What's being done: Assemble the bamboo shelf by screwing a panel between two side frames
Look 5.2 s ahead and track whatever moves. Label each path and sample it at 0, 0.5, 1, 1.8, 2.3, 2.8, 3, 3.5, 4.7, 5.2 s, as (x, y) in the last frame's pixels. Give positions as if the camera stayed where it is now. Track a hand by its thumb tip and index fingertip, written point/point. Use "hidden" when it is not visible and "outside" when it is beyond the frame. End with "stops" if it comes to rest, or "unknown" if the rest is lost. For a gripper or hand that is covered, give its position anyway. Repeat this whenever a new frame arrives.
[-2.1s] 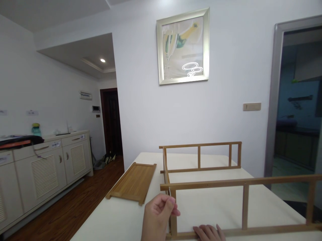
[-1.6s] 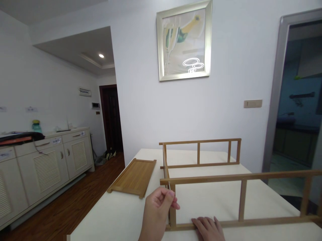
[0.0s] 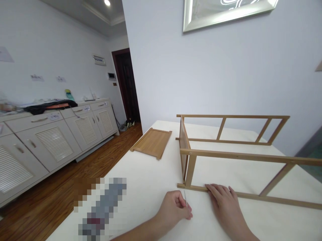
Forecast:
left hand: (196, 211)/(184, 206) (182, 209)/(185, 212) (181, 203)/(186, 207) (179, 202)/(182, 206) (179, 202)/(183, 205) (180, 201)/(182, 204) (179, 201)/(182, 204) (179, 203)/(181, 205) (182, 201)/(184, 203) (182, 201)/(183, 205)

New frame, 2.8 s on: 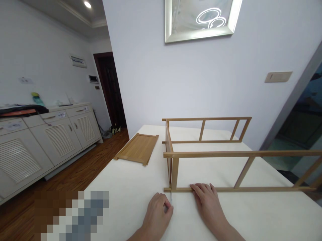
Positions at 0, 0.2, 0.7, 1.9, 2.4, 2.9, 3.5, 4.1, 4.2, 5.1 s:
small metal hex key: (171, 198) (171, 198) (171, 199) (171, 198) (171, 197) (170, 196) (170, 196) (169, 194) stops
left hand: (166, 206)/(168, 209) (166, 206)/(168, 209) (166, 207)/(168, 209) (168, 205)/(170, 207) (169, 205)/(170, 209) (168, 202)/(167, 206) (167, 204)/(168, 203) (165, 204)/(170, 202) (165, 203)/(173, 204) (171, 203)/(175, 213)

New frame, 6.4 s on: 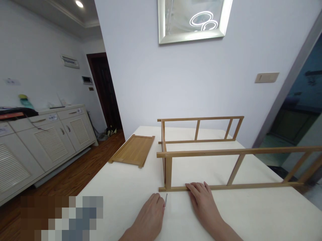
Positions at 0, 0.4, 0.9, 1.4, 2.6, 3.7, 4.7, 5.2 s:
left hand: (159, 205)/(165, 210) (161, 204)/(165, 209) (162, 204)/(165, 209) (163, 204)/(166, 209) (156, 207)/(163, 207) (161, 201)/(162, 203) (161, 202)/(166, 206) (164, 207)/(168, 206)

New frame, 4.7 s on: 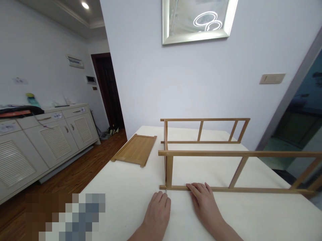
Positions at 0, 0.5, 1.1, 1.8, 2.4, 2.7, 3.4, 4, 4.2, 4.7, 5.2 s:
small metal hex key: (166, 193) (166, 193) (173, 203) (166, 196) (170, 198) (166, 196) stops
left hand: (162, 202)/(168, 206) (165, 206)/(169, 206) (168, 207)/(170, 209) (171, 205)/(164, 203) (163, 208)/(167, 208) (164, 205)/(167, 207) (154, 205)/(160, 207) (164, 202)/(166, 209) (164, 202)/(165, 209) (161, 201)/(163, 208) (161, 202)/(164, 208)

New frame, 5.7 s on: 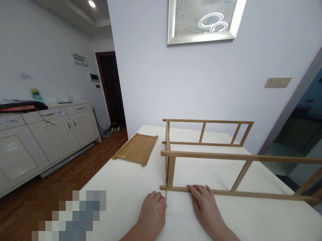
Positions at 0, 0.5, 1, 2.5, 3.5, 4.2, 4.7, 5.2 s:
left hand: (160, 202)/(164, 207) (161, 202)/(165, 209) (159, 201)/(164, 203) (162, 200)/(165, 203) (161, 207)/(171, 206) (165, 203)/(169, 210) (169, 209)/(175, 214) (163, 201)/(165, 204)

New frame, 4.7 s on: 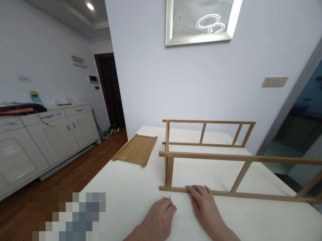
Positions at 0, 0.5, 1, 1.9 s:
left hand: (169, 210)/(174, 215) (162, 201)/(165, 204) (160, 203)/(165, 204) (160, 201)/(164, 208)

